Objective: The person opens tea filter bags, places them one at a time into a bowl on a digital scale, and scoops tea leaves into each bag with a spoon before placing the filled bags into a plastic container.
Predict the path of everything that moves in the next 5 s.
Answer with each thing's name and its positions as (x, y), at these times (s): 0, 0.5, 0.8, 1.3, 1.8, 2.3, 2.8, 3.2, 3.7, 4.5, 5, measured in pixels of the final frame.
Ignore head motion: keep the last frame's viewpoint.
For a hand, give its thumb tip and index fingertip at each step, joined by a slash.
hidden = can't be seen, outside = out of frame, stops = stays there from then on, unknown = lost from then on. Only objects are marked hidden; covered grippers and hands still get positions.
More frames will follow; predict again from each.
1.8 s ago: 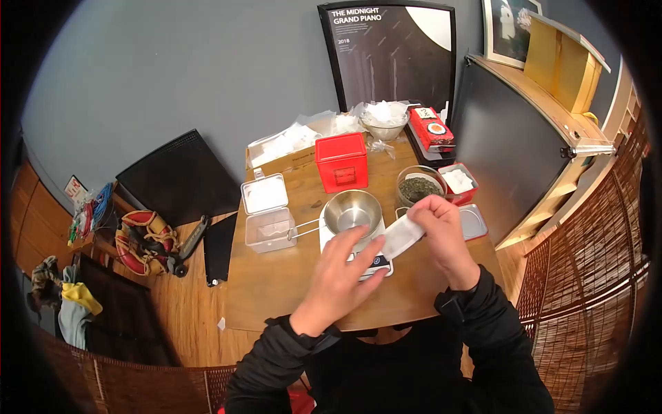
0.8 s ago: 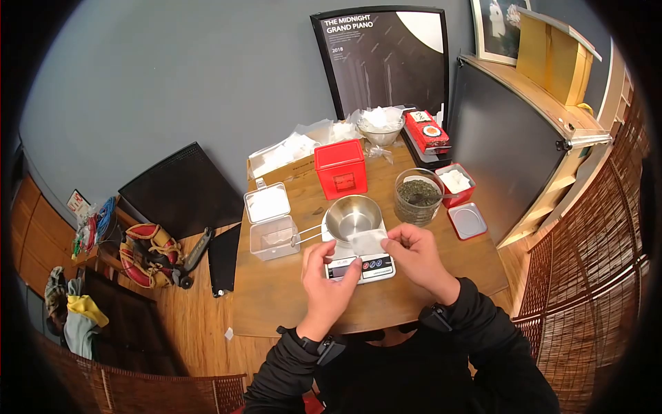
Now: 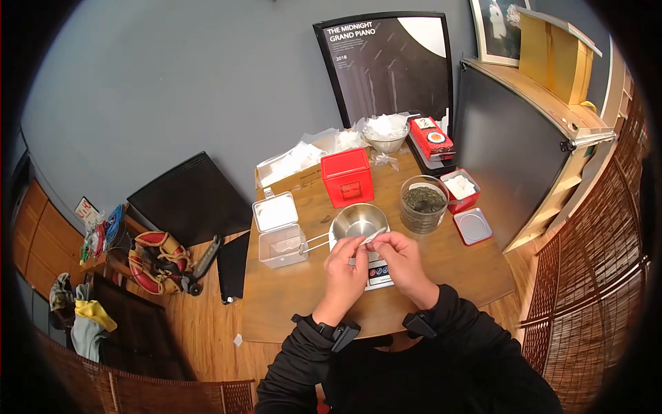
white tea filter bag: (369, 240) (358, 237) (358, 240) (358, 242) (359, 240) (361, 240) (358, 238) stops
metal spoon: (441, 203) (441, 203) (441, 203) (441, 203) (441, 203) (441, 202) (436, 190) (431, 205) (432, 205) (432, 204) (409, 222)
left hand: (362, 247)/(362, 238) (352, 242)/(351, 232) (351, 242)/(351, 236) (351, 246)/(349, 241) (349, 246)/(350, 242) (355, 246)/(358, 242) (353, 245)/(356, 240) stops
right hand: (376, 242)/(370, 240) (368, 233)/(365, 229) (365, 233)/(361, 229) (367, 233)/(361, 229) (371, 237)/(368, 230) (450, 201)/(456, 198) (444, 196)/(443, 193) (438, 208)/(438, 205) (443, 199)/(439, 202) (454, 197)/(449, 199) (444, 214)/(436, 216)

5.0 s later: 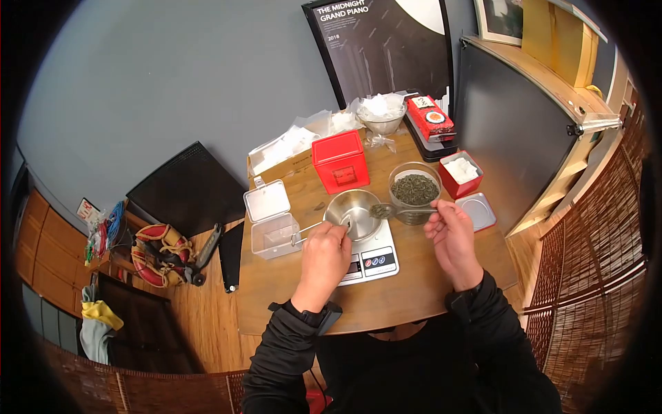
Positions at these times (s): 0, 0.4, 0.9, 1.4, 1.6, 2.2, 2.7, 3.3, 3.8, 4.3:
metal spoon: (405, 210) (390, 221) (382, 219) (370, 212) (366, 211) (359, 213) (359, 213) (426, 189) (428, 199) (430, 196)
left hand: (344, 236)/(344, 231) (351, 235)/(349, 229) (351, 232)/(344, 218) (350, 229)/(346, 211) (350, 230)/(345, 211) (345, 231)/(338, 208) (351, 227)/(344, 226) (347, 228)/(342, 221) stops
right hand: (443, 202)/(435, 204) (425, 213)/(416, 214) (408, 209)/(402, 210) (374, 207)/(375, 203) (372, 205)/(374, 202) (364, 207)/(367, 202) (369, 210)/(370, 206) (432, 186)/(431, 186) (440, 190)/(434, 194) (454, 186)/(445, 190)

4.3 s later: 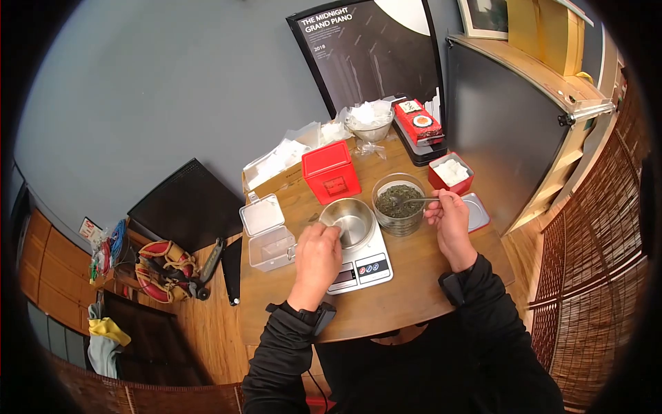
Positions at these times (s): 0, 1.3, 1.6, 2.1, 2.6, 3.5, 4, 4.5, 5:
metal spoon: (418, 201) (418, 198) (411, 203) (384, 220) (351, 216) (406, 191) (415, 206) (418, 203) (419, 199)
left hand: (334, 236)/(336, 229) (340, 239)/(344, 227) (343, 238)/(348, 229) (341, 237)/(340, 222) (340, 235)/(335, 214) (325, 230)/(311, 208) (335, 236)/(323, 209) stops
right hand: (443, 189)/(435, 194) (442, 186)/(433, 191) (440, 191)/(431, 196) (415, 207)/(405, 211) (354, 204)/(358, 203) (421, 179)/(417, 185) (424, 199)/(418, 204) (439, 191)/(430, 197) (446, 187)/(436, 192)

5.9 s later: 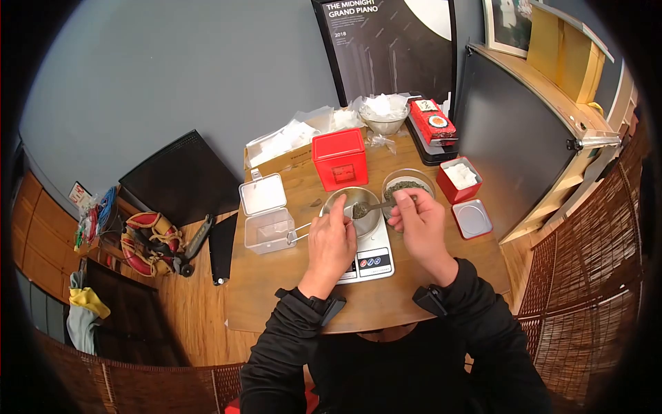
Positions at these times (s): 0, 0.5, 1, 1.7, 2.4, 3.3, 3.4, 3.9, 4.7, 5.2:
white tea filter bag: (349, 213) (347, 212) (349, 208) (285, 220) (257, 228) stops
metal spoon: (378, 206) (362, 203) (417, 194) (424, 201) (424, 204) (424, 207) (426, 206) (432, 203) stops
left hand: (347, 224)/(342, 196) (345, 223)/(342, 193) (341, 216)/(330, 186) (272, 214)/(272, 204) (248, 232)/(247, 228) (244, 233)/(238, 224) (247, 232)/(239, 220) (337, 242)/(312, 209) (345, 240)/(319, 201) (339, 240)/(319, 210)
right hand: (401, 192)/(394, 195) (369, 186)/(373, 188) (435, 180)/(429, 181) (436, 197)/(432, 197) (435, 199)/(432, 200) (435, 200)/(432, 199) (435, 200)/(433, 199) (457, 194)/(454, 189) (468, 178)/(468, 175) (463, 174)/(467, 173)

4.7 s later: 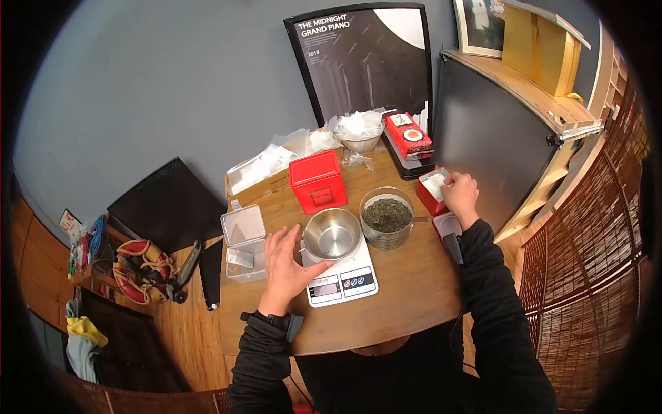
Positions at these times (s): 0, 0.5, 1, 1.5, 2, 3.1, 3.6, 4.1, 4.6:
white tea filter bag: (439, 183) (438, 180) (437, 169) (436, 175) (436, 215) (371, 284) (371, 287) (369, 289) (366, 292)
left hand: (327, 263)/(298, 227) (321, 263)/(299, 236) (315, 264)/(290, 233) (313, 269)/(284, 236) (322, 278)/(289, 245) (364, 286)/(367, 283) (361, 288)/(362, 286) (359, 291)/(360, 289) (354, 294)/(356, 293)
right hand: (447, 188)/(447, 185) (441, 186)/(445, 184) (442, 174)/(448, 174) (450, 170)/(450, 166) (451, 216)/(456, 196) (378, 284)/(375, 266) (378, 289)/(373, 269) (375, 290)/(371, 274) (377, 294)/(374, 287)

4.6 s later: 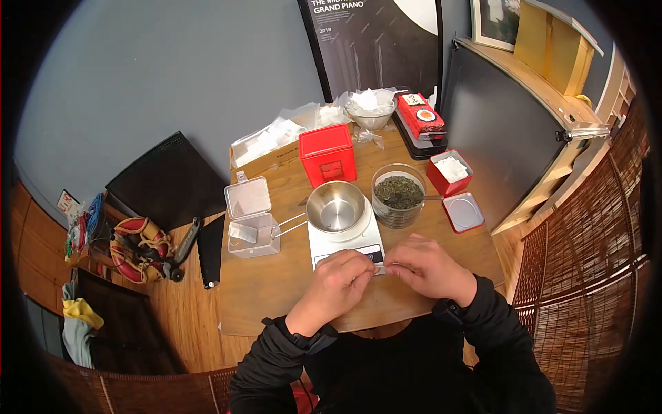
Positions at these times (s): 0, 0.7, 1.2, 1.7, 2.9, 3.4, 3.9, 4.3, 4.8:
white tea filter bag: (380, 269) (383, 272) (383, 276) (381, 282) (369, 261) (333, 209) (335, 218) stops
left hand: (367, 271)/(369, 270) (374, 274)/(373, 271) (374, 276)/(372, 273) (376, 280)/(374, 272) (356, 276)/(362, 269) (324, 212)/(326, 210) (325, 217)/(336, 206) (328, 219)/(338, 208) (332, 219)/(335, 214)
right hand: (391, 271)/(389, 264) (389, 270)/(386, 263) (391, 271)/(387, 267) (389, 275)/(387, 271) (391, 262)/(387, 254) (426, 197)/(430, 193) (419, 195)/(418, 190) (417, 199)/(413, 200) (434, 191)/(429, 191)

